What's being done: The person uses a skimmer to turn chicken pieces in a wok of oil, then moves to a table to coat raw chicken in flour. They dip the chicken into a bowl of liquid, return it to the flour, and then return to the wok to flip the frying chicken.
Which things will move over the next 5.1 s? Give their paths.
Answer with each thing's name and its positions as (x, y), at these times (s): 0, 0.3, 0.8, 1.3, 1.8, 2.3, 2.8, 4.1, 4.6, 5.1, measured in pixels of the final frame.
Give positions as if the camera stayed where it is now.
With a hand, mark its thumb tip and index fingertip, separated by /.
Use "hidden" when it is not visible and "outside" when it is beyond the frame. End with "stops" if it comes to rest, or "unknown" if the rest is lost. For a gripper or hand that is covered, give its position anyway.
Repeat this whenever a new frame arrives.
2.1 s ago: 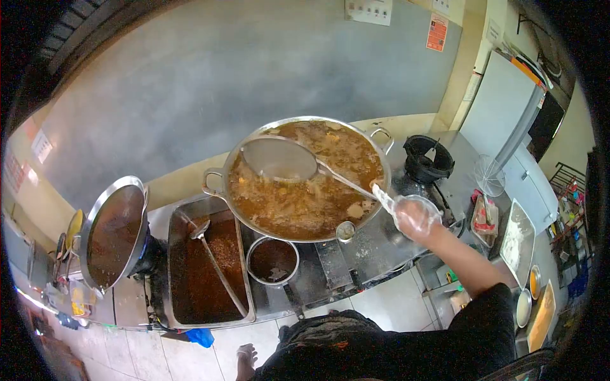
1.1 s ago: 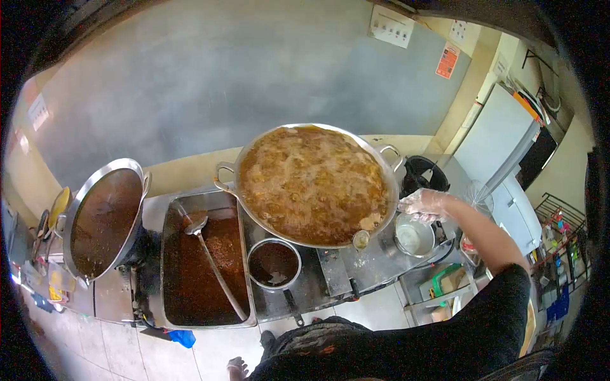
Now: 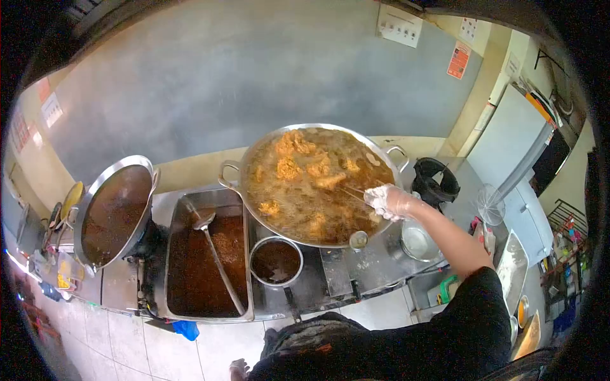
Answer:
long-handled wire mesh skimmer: (347, 190) (339, 161) (389, 139) (396, 208) (345, 207) (337, 177) (365, 162) (375, 210) (361, 194) (353, 180)
golden fried chicken pieces: (307, 164) (307, 161) (310, 180) (310, 180) (302, 189) (309, 170) (324, 163) (321, 179) (348, 170) (348, 167)
left hand: (238, 357)/(241, 356) (234, 355)/(234, 355) (232, 349)/(231, 348) (234, 346)/(234, 345) (240, 357)/(240, 356) (233, 344)/(232, 343) (236, 351)/(235, 350) (239, 357)/(241, 356) (241, 354)/(240, 352) (239, 349)/(238, 348)
right hand: (369, 202)/(367, 202) (393, 203)/(389, 195) (451, 206)/(447, 189) (407, 217)/(410, 219) (379, 213)/(380, 214) (388, 209)/(384, 207) (419, 223)/(412, 212) (397, 218)/(391, 218) (411, 223)/(406, 218) (414, 237)/(409, 226)

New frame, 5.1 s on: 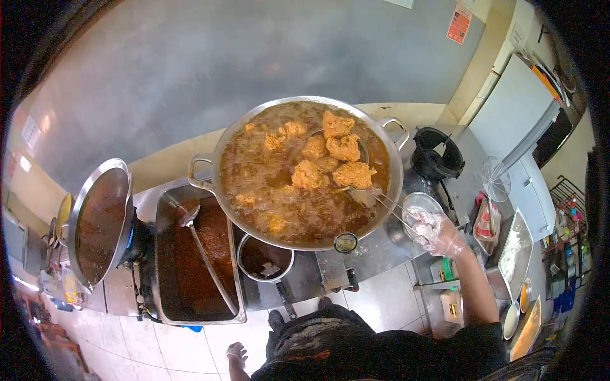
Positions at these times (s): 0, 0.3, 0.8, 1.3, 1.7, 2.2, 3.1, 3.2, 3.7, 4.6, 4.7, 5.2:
long-handled wire mesh skimmer: (341, 168) (342, 165) (352, 156) (354, 146) (370, 127) (377, 110) (340, 202) (336, 199) (330, 189) (390, 123) (378, 119) (359, 121)
golden fried chicken pieces: (334, 154) (335, 154) (346, 147) (342, 147) (314, 163) (314, 163) (308, 162) (309, 159) (293, 147) (324, 147) stops
left hand: (240, 344)/(238, 343) (239, 347)/(236, 344) (238, 346)/(238, 344) (242, 344)/(242, 342) (240, 345)/(241, 343) (236, 343)/(235, 341) (241, 343)/(241, 341) (243, 345)/(241, 343) (243, 349)/(243, 347) (238, 347)/(240, 346) (232, 347)/(233, 345) (221, 347)/(221, 345)
right hand: (416, 238)/(410, 223) (413, 238)/(414, 222) (420, 225)/(415, 211) (416, 219)/(412, 203) (447, 219)/(447, 213) (451, 186)/(452, 177) (370, 211)/(374, 214) (367, 209)/(373, 214) (371, 208)/(365, 207) (463, 244)/(468, 236) (457, 251)/(464, 244) (434, 246)/(437, 240)

